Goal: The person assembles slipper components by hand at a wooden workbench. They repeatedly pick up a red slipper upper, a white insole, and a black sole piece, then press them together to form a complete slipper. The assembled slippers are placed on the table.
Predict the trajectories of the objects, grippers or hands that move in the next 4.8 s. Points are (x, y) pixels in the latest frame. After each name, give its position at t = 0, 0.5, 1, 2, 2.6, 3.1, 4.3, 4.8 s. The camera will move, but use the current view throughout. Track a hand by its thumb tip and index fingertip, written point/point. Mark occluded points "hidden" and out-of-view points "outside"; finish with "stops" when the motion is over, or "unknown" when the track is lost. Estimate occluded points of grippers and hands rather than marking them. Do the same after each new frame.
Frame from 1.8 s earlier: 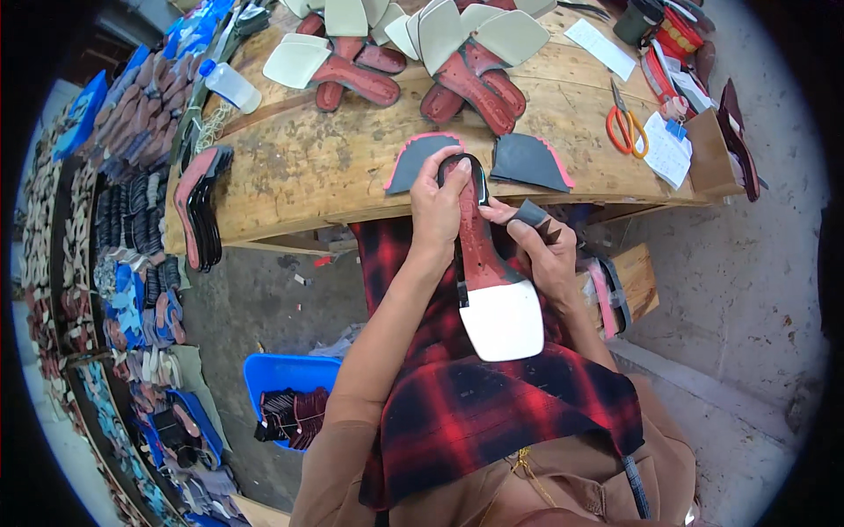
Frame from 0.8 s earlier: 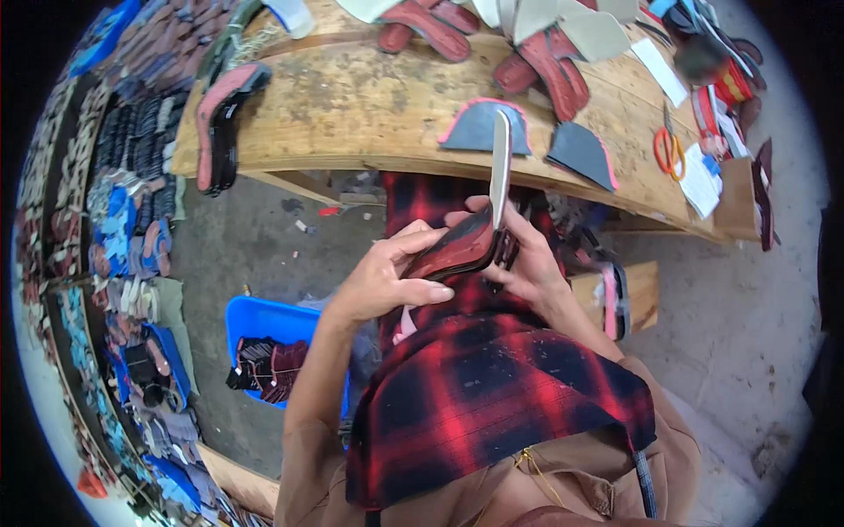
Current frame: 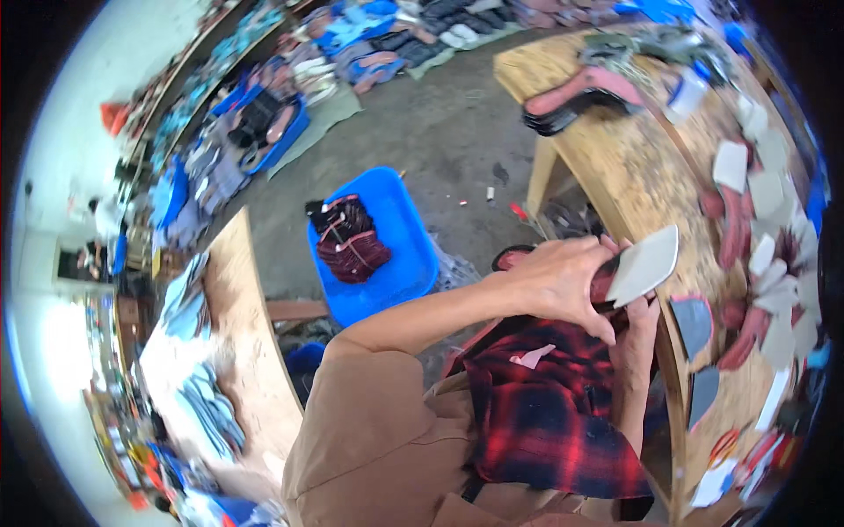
red insole with white toe pad: (611, 279) (587, 348) (591, 338) (538, 315) (629, 371) (619, 368) (691, 284) (681, 283)
long glossy black binding strip: (629, 342) (622, 312) (618, 315) (593, 302) (622, 302) (622, 302) hidden hidden
small black thread snips: (656, 352) (663, 322) hidden hidden hidden hidden (668, 338) (660, 349)
left hand: (602, 339)/(612, 254) (576, 399)/(592, 323) (574, 388)/(619, 309) (507, 362)/(561, 296) (641, 336)/(622, 368) (607, 351)/(590, 358) (708, 244)/(691, 258) (692, 282)/(692, 283)
right hand: (631, 291)/(624, 245) (641, 306)/(640, 317) (648, 307)/(637, 303) (590, 309)/(579, 302) (680, 352)/(672, 338) (661, 353)/(652, 340) (671, 323)/(649, 333) (693, 331)/(693, 320)

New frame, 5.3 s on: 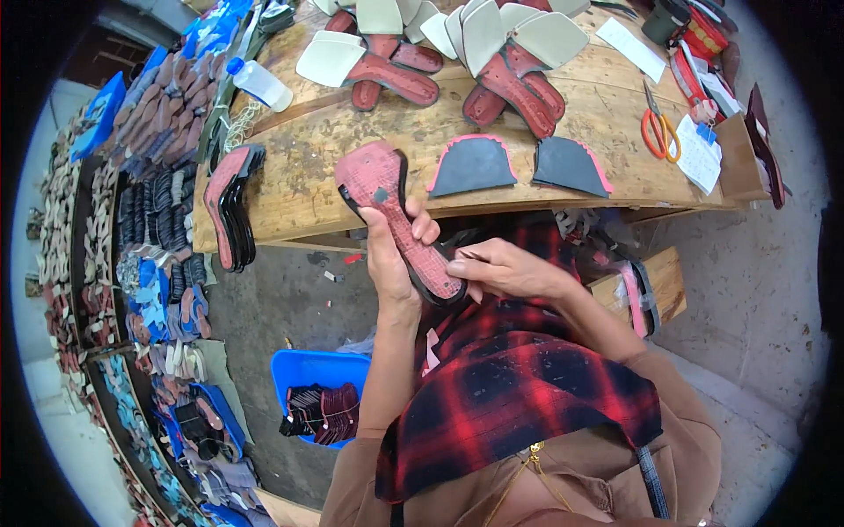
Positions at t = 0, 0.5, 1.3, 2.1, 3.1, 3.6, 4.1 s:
red insole with white toe pad: (397, 221) (418, 203) (454, 230) (455, 257) (481, 256) (481, 252) (410, 234)
small black thread snips: (471, 256) (452, 194) hidden (522, 260) (539, 213) (537, 212) (503, 242)
grey-black scalloped toe cover: (472, 166) (472, 166) (463, 159) (470, 200) (479, 202) (482, 198) (421, 182)
left hand: (350, 209)/(403, 200) (381, 202)/(418, 177) (482, 277)/(472, 259) (487, 263)/(485, 236) (476, 287)/(487, 274) (474, 270)/(476, 257) (433, 270)/(390, 249)
right hand: (453, 263)/(460, 284) (415, 192)/(420, 216) (484, 178)/(484, 166) (504, 233)/(500, 225) (523, 204)/(507, 214) (516, 209)/(511, 226) (503, 196)/(477, 209)

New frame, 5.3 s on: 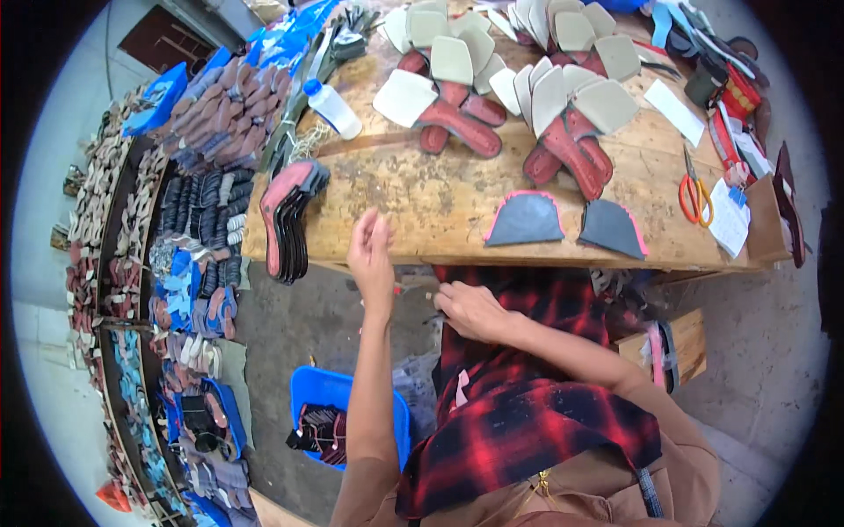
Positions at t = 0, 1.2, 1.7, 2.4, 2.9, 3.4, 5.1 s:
red insole with white toe pad: (437, 111) (425, 120) (427, 195) (535, 289) (587, 264) (535, 319) (564, 322)
long glossy black binding strip: hidden hidden hidden (557, 264) (618, 221) (551, 329) (605, 273)
small black thread snips: hidden (558, 301) (616, 282) (590, 268) (615, 286) (634, 301) (630, 280)
left hand: (381, 223)/(377, 212) (381, 132)/(389, 126) (378, 178)/(397, 164) (493, 256)/(506, 247) (549, 236)/(531, 203) (548, 330)/(533, 351) (570, 349)/(576, 307)
right hand: (450, 313)/(446, 307) (556, 306)/(553, 294) (582, 281)/(577, 272) (564, 260)/(561, 263) (610, 238)/(615, 250) (626, 288)/(614, 297) (611, 264)/(596, 274)

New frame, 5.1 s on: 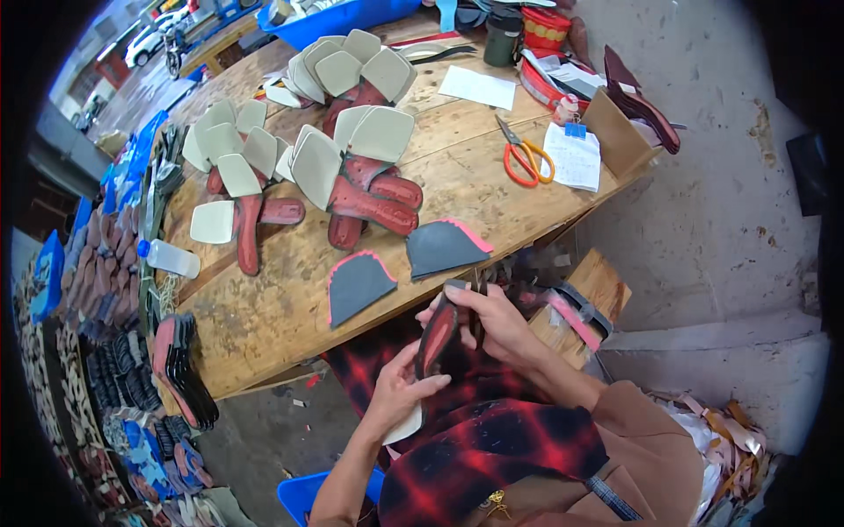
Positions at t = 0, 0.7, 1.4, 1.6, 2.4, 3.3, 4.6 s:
red insole with white toe pad: (429, 362) (441, 367) (448, 369) (431, 361) (390, 372) (393, 348) (379, 380)
long glossy black binding strip: (450, 296) (451, 292) (451, 290) (439, 280) (393, 297) (372, 223) (366, 335)
small black thread snips: (477, 290) hidden hidden hidden hidden (396, 236) hidden
left hand: (451, 380)/(441, 338) (436, 343)/(447, 363) (424, 388)/(429, 387) (438, 383)/(414, 327) (422, 417)/(401, 341) (328, 262)/(318, 244) (376, 435)/(360, 376)
right hand: (449, 287)/(440, 302) (460, 280)/(447, 302) (461, 284)/(448, 311) (451, 268)/(426, 281) (384, 257)/(377, 263) (354, 244)/(342, 238) (360, 326)/(344, 341)

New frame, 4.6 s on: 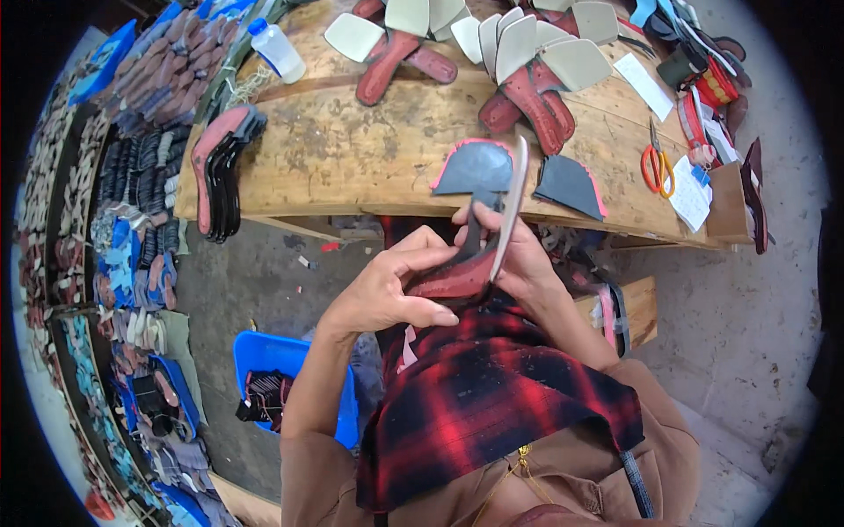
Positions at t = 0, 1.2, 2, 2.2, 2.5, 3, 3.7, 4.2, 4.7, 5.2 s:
red insole with white toe pad: (477, 267) (367, 225) (348, 245) (341, 234) (385, 249) (455, 303) (419, 236) (397, 165) (446, 201) (394, 224)
long glossy black binding strip: (480, 217) (387, 144) (374, 182) (368, 173) (389, 159) (394, 169) stops
small black thread snips: hidden (417, 124) hidden hidden hidden (485, 219) (477, 197) (468, 243) (477, 203) hidden
left hand: (450, 324)/(462, 254) (404, 282)/(362, 187) (361, 306)/(353, 209) (361, 286)/(340, 199) (432, 274)/(376, 216) (442, 314)/(434, 325) (387, 187)/(408, 194) (339, 143)/(365, 130) (405, 175)/(455, 170) (392, 251)/(417, 247)
right hand: (483, 205)/(455, 211) (381, 126)/(400, 146) (378, 189)/(372, 194) (367, 178)/(365, 185) (399, 226)/(387, 193) (461, 235)/(451, 238) (448, 208)/(439, 205) (448, 240)/(456, 245) (454, 191)/(445, 206) (480, 194)/(480, 172)

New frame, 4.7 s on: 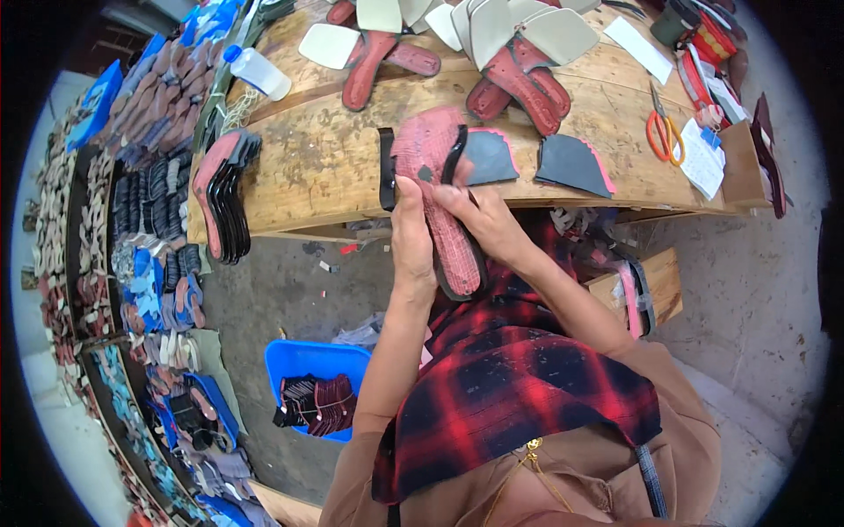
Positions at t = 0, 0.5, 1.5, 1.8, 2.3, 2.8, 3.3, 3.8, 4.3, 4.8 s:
red insole with white toe pad: (439, 200) (390, 230) (457, 239) (453, 255) (471, 249) (469, 245) (457, 249) (458, 272) (470, 272) (469, 262)
small black thread snips: (471, 199) hidden hidden (539, 196) (539, 200) (542, 201) (518, 207) (512, 223) (534, 238) (527, 220)
grey-black scalloped toe cover: (488, 157) (462, 160) (453, 184) (471, 211) (477, 188) (478, 188) (462, 196) (461, 218) (477, 223) (478, 213)
left hand: (393, 181)/(445, 167) (389, 259)/(418, 249) (469, 223)/(480, 207) (448, 237)/(469, 230) (475, 275)/(485, 264) (473, 267)/(479, 257) (453, 263)/(454, 245) (415, 258)/(449, 252) (456, 295)/(458, 273) (455, 271)/(451, 255)
right hand: (443, 191)/(441, 205) (479, 185)/(475, 163) (497, 208)/(491, 189) (512, 187)/(503, 200) (519, 190)/(508, 198) (522, 193)/(514, 208) (493, 207)/(496, 218) (488, 225)/(489, 238) (504, 237)/(511, 252) (500, 228)/(494, 218)

